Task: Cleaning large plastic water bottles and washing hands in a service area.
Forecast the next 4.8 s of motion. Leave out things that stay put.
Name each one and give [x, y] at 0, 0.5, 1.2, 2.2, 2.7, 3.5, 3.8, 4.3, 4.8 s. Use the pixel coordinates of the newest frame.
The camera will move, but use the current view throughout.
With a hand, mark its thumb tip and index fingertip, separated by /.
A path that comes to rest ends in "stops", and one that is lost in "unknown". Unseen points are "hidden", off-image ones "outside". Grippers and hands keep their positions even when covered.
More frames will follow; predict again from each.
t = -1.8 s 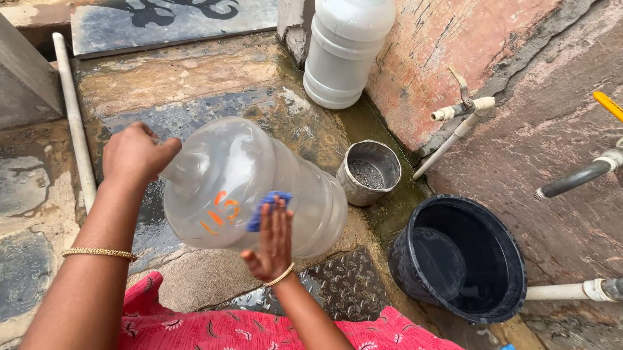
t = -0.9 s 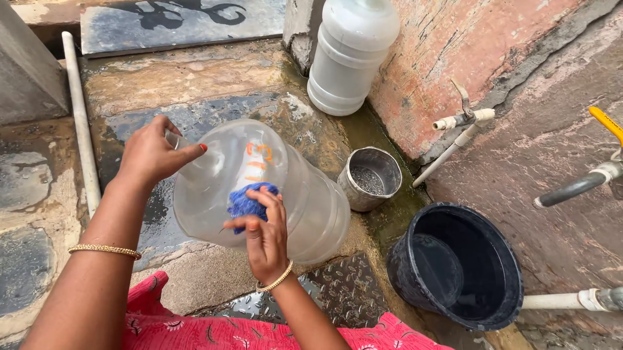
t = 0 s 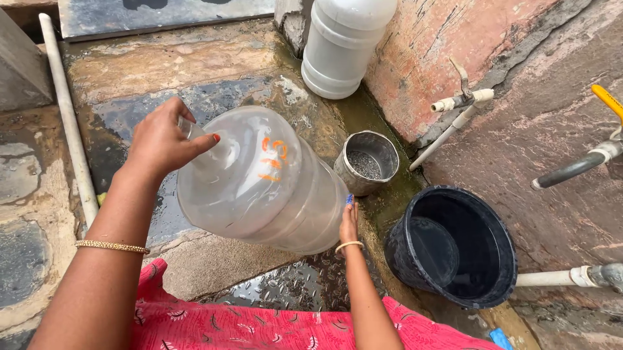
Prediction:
clear plastic water bottle with orange markings: [261, 182] [262, 176] [253, 185] [253, 190] [252, 186] [258, 180] [260, 180] [258, 183] [250, 187]
blue scrubbing cloth: [349, 200] [339, 184] [345, 203] [348, 205] [324, 191] [320, 181] [313, 176] [257, 189] [332, 227]
left hand: [215, 143]/[185, 122] [217, 138]/[185, 116] [201, 145]/[168, 126] [203, 149]/[165, 120] [199, 150]/[163, 129] [208, 144]/[171, 123] [203, 146]/[166, 127] [201, 150]/[166, 128] [180, 149]/[145, 139]
right hand: [350, 203]/[353, 196] [340, 191]/[344, 177] [341, 204]/[348, 196] [345, 206]/[343, 207] [322, 200]/[332, 190] [311, 193]/[323, 181] [308, 193]/[315, 173] [256, 206]/[269, 174] [349, 213]/[335, 213]

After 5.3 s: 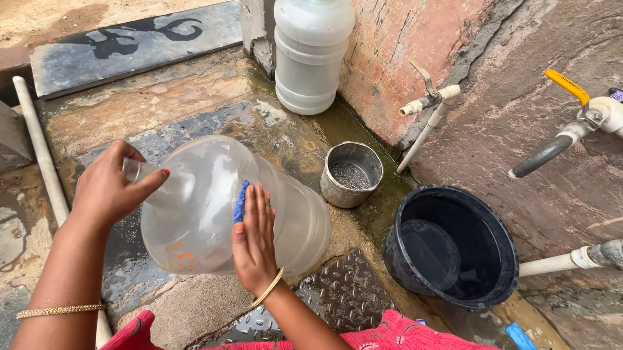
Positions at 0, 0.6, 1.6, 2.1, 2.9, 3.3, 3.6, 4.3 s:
clear plastic water bottle with orange markings: [230, 207] [233, 214] [229, 225] [233, 226] [226, 221] [231, 217] [233, 222] [235, 209]
blue scrubbing cloth: [241, 202] [276, 195] [208, 238] [305, 202] [261, 218] [334, 245] [330, 220] [314, 216]
left hand: [165, 178]/[136, 163] [191, 178]/[166, 161] [192, 180]/[176, 165] [191, 180]/[176, 166] [173, 184]/[161, 172] [172, 176]/[156, 164] [185, 162]/[148, 162] [185, 163]/[167, 154]
right hand: [253, 219]/[260, 186] [278, 214]/[282, 185] [191, 274]/[193, 227] [308, 213]/[308, 193] [269, 223]/[273, 189] [340, 240]/[335, 240] [333, 221]/[327, 220] [313, 226]/[324, 212]

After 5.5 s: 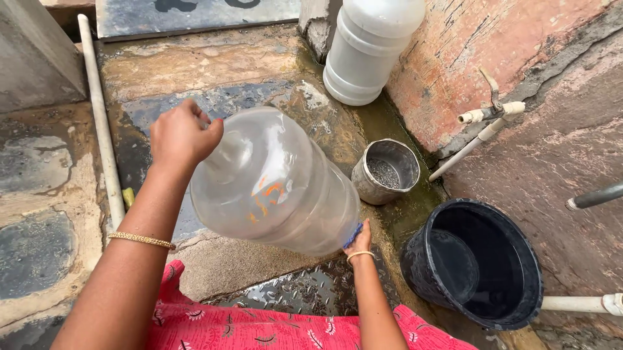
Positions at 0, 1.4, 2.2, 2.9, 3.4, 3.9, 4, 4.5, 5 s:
clear plastic water bottle with orange markings: [273, 183] [275, 183] [280, 186] [282, 190] [300, 187] [318, 209] [317, 208] [322, 203] [326, 201]
blue scrubbing cloth: [352, 235] [361, 214] [310, 178] [352, 201] [331, 177] [313, 128] [322, 143] [344, 146] [369, 149]
left hand: [219, 123]/[200, 124] [225, 137]/[206, 121] [238, 143]/[213, 127] [234, 145]/[211, 131] [270, 138]/[247, 124] [304, 154]/[289, 141] [302, 152]/[284, 142] [297, 149]/[278, 136] [321, 175]/[317, 125]
right hand: [368, 219]/[349, 217] [359, 218]/[364, 211] [305, 201]/[313, 169] [346, 210]/[357, 199] [318, 195]/[330, 167] [301, 142]/[298, 129] [309, 162]/[309, 143] [237, 224]/[240, 191] [354, 147]/[366, 139]

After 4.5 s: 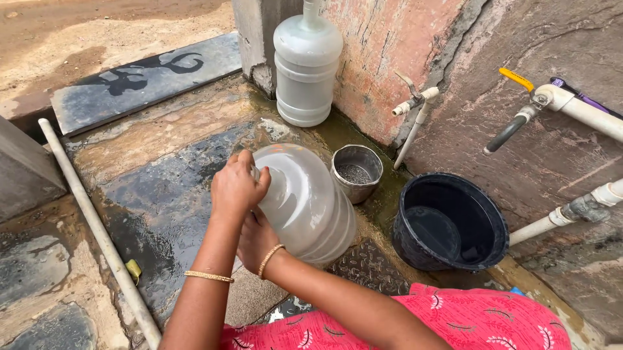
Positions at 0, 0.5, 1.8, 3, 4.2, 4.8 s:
clear plastic water bottle with orange markings: [297, 204] [299, 200] [289, 182] [309, 184] [316, 196] [294, 213]
blue scrubbing cloth: [303, 155] [326, 152] [294, 183] [337, 264] stops
left hand: [266, 170]/[249, 164] [289, 182]/[275, 147] [280, 180]/[258, 139] [362, 190]/[366, 157] [411, 190]/[414, 170] [395, 234]/[398, 215]
right hand: [236, 245]/[231, 218] [307, 155]/[315, 147] [291, 209]/[289, 186] [430, 204]/[428, 203] [439, 165]/[427, 173] [418, 209]/[409, 215]

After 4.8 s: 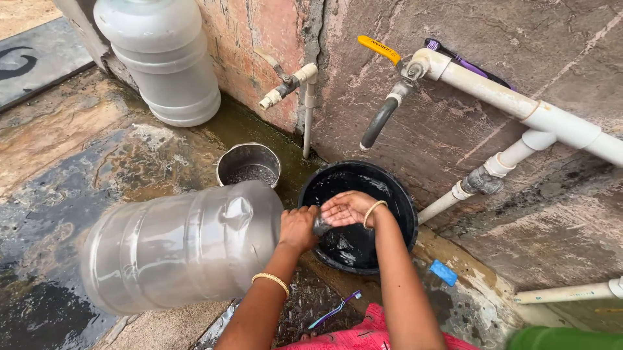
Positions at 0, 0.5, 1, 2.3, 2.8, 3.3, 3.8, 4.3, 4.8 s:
clear plastic water bottle with orange markings: [185, 248] [189, 247] [188, 240] [202, 231] [208, 225] [202, 227] [161, 229] [236, 196] [188, 204]
left hand: [315, 238]/[314, 216] [319, 234]/[317, 212] [315, 230]/[314, 210] [319, 214]/[321, 200] [322, 210]/[324, 196] [323, 209]/[317, 184] [97, 225]/[101, 240] [111, 226]/[135, 225] [29, 251]/outside
right hand: [336, 202]/[328, 210] [345, 202]/[338, 208] [358, 210]/[350, 210] [367, 198]/[360, 197] [384, 198]/[378, 197] [322, 186]/[325, 201] [191, 175]/[220, 160] [369, 81]/[368, 85] [342, 144]/[339, 152]

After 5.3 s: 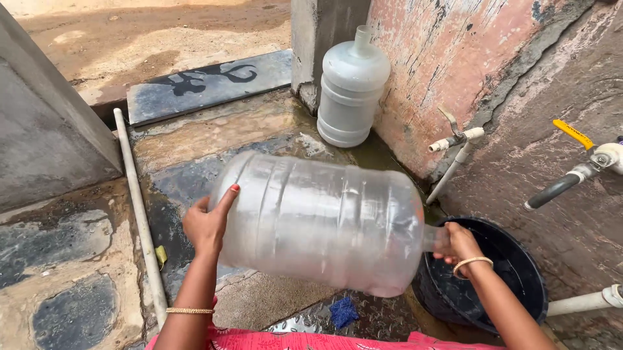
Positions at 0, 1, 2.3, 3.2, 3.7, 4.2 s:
clear plastic water bottle with orange markings: [319, 222] [316, 237] [326, 212] [325, 217] [329, 204] [335, 191]
left hand: [233, 193]/[210, 201] [221, 196]/[192, 195] [347, 193]/[294, 128] [235, 216]/[157, 168] [202, 175]/[179, 158] [181, 195]/[188, 191]
right hand: [453, 220]/[443, 229] [474, 229]/[456, 241] [326, 126]/[345, 123] [453, 220]/[422, 204] [451, 195]/[439, 196] [458, 190]/[448, 195]

